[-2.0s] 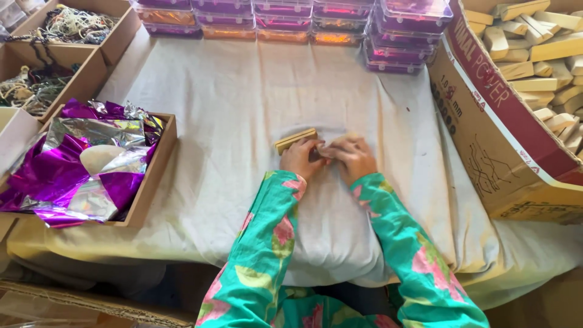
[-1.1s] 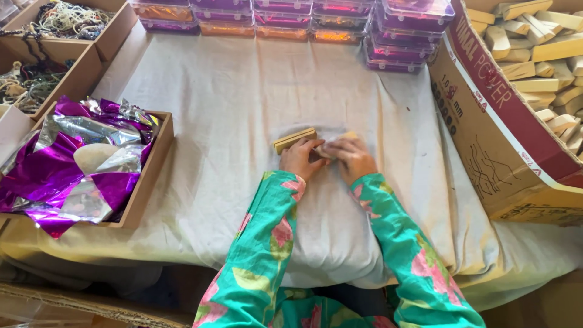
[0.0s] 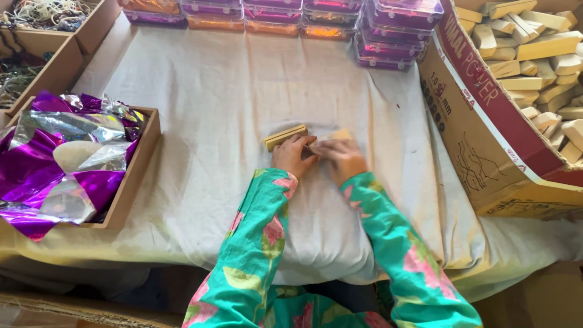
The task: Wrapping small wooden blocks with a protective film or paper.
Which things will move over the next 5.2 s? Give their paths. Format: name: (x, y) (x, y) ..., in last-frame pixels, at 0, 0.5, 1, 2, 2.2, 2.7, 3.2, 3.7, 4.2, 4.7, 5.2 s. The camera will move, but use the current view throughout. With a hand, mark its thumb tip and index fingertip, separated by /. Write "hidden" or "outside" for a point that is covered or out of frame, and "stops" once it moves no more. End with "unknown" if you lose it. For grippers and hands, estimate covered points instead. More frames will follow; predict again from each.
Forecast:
small white cloth-like piece: (314, 149) (312, 151) (337, 140) (344, 140) (342, 131) (336, 140) (321, 149) (329, 142) (338, 137) (336, 138) (321, 151)
left hand: (319, 158)/(315, 139) (318, 157)/(315, 138) (322, 158)/(314, 138) (317, 160)/(320, 137) (311, 152)/(319, 135) (317, 155)/(312, 133) (318, 151)/(319, 139) (318, 156)/(321, 139) (320, 151)/(314, 127) (318, 148)/(317, 136) (320, 160)/(321, 142)
right hand: (333, 155)/(322, 146) (327, 156)/(316, 150) (340, 147)/(332, 142) (351, 145)/(344, 134) (348, 140)/(342, 130) (344, 142)/(338, 134) (337, 150)/(329, 143) (336, 148)/(330, 140) (344, 143)/(337, 134) (343, 146)/(334, 137) (335, 156)/(324, 145)

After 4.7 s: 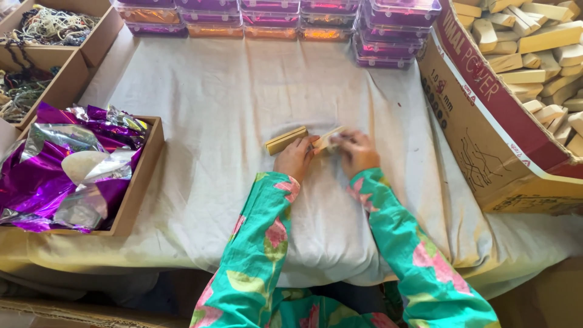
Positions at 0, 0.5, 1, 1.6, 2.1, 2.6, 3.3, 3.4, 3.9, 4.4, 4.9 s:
small grooved wooden block: (327, 139) (335, 142) (333, 140) (328, 146) (330, 142) (337, 138) (327, 150) stops
small white cloth-like piece: (335, 139) (320, 154) (318, 152) (344, 145) (343, 142) (322, 145) (319, 152) (342, 146) (342, 142) (335, 147) (329, 150)
left hand: (318, 151)/(317, 138) (321, 162)/(320, 144) (318, 158)/(315, 143) (315, 157)/(318, 141) (321, 159)/(313, 135) (318, 157)/(314, 138) (317, 163)/(314, 146) stops
right hand: (343, 147)/(333, 139) (335, 158)/(323, 147) (325, 155)/(320, 145) (348, 146)/(340, 137) (346, 146)/(341, 128) (331, 153)/(323, 140) (329, 155)/(321, 144) (343, 148)/(336, 140) (346, 147)/(339, 138) (341, 153)/(332, 146) (338, 152)/(331, 146)

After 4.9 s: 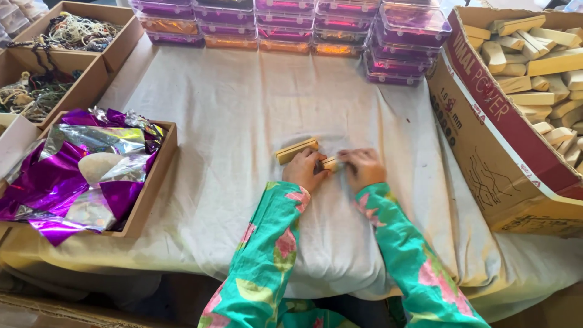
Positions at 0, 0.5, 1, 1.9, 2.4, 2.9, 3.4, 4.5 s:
small grooved wooden block: (333, 163) (330, 162) (342, 158) (338, 154) (348, 144) (336, 155) (364, 142) (360, 147)
small grooved wooden block: (297, 149) (297, 149) (297, 149) (297, 149) (297, 149) (297, 149) (303, 149) (338, 154)
small white cloth-like piece: (339, 160) (332, 159) (330, 162) (345, 155) (363, 146) (347, 146) (360, 146) (337, 163)
left hand: (329, 173)/(324, 159) (326, 172)/(322, 159) (328, 174)/(324, 158) (331, 164)/(325, 153) (326, 151)/(331, 159) (340, 167)/(331, 161) (306, 157)/(306, 141) (330, 169)/(324, 154)
right hand: (348, 163)/(341, 157) (341, 166)/(333, 159) (341, 168)/(333, 160) (350, 157)/(343, 148) (371, 144)/(361, 139) (351, 151)/(346, 144) (361, 150)/(369, 139) (343, 168)/(337, 156)

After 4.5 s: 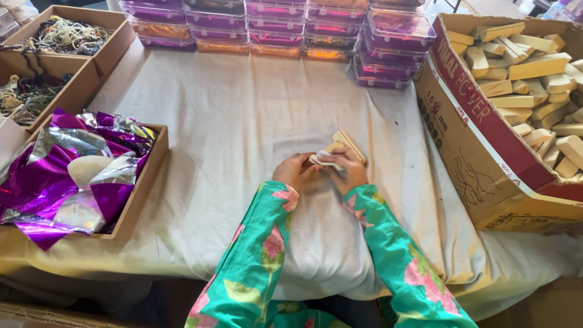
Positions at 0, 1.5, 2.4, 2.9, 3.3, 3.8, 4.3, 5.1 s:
small grooved wooden block: (326, 153) (322, 158) (319, 161) (322, 160) (316, 166) (317, 164) (321, 162) (324, 160)
small white cloth-like piece: (325, 161) (336, 152) (327, 157) (339, 151) (316, 157) (321, 157) (332, 151) (309, 161)
left hand: (319, 168)/(313, 153) (309, 172)/(312, 155) (306, 170)/(312, 154) (309, 169)/(312, 154) (308, 171)/(303, 139) stops
right hand: (331, 166)/(325, 155) (334, 159)/(330, 150) (332, 162)/(326, 153) (338, 159)/(334, 149) (323, 166)/(318, 156) (330, 163)/(322, 152) (332, 156)/(330, 150) (319, 166)/(311, 158)

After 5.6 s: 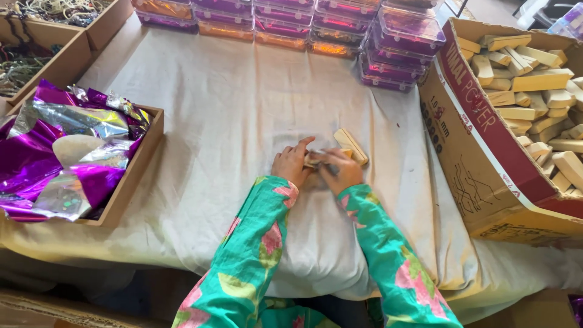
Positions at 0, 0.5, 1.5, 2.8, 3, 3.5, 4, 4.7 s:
small white cloth-like piece: (313, 158) (321, 158) (342, 147) (321, 156) (348, 149) (318, 161) (314, 164) (333, 154)
left hand: (311, 169)/(311, 137) (314, 170)/(312, 138) (311, 166)/(308, 126) (312, 167)/(309, 130) (312, 166)/(310, 129) (318, 173)/(315, 153) stops
right hand: (323, 164)/(316, 154) (332, 163)/(325, 152) (346, 154)/(343, 144) (331, 161)/(325, 151) (353, 154)/(351, 145) (333, 162)/(329, 150) (326, 166)/(322, 155) (337, 162)/(333, 150)

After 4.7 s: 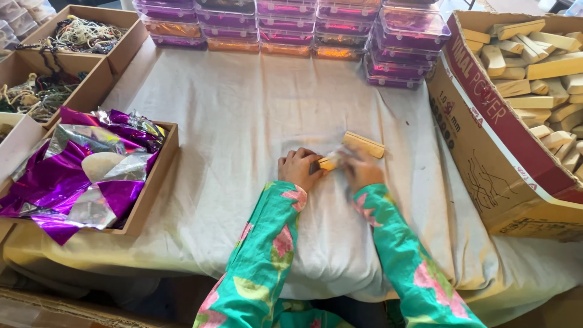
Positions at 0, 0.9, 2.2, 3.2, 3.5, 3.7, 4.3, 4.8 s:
small white cloth-like piece: (339, 156) (336, 158) (342, 157) (335, 158) (340, 156) (326, 162) stops
right hand: (344, 164)/(339, 153) (343, 164)/(337, 151) (345, 158)/(344, 149) (341, 160)/(338, 151) (343, 157)/(341, 150) (334, 164)/(331, 155) (328, 168)/(325, 158) (333, 165)/(329, 155)

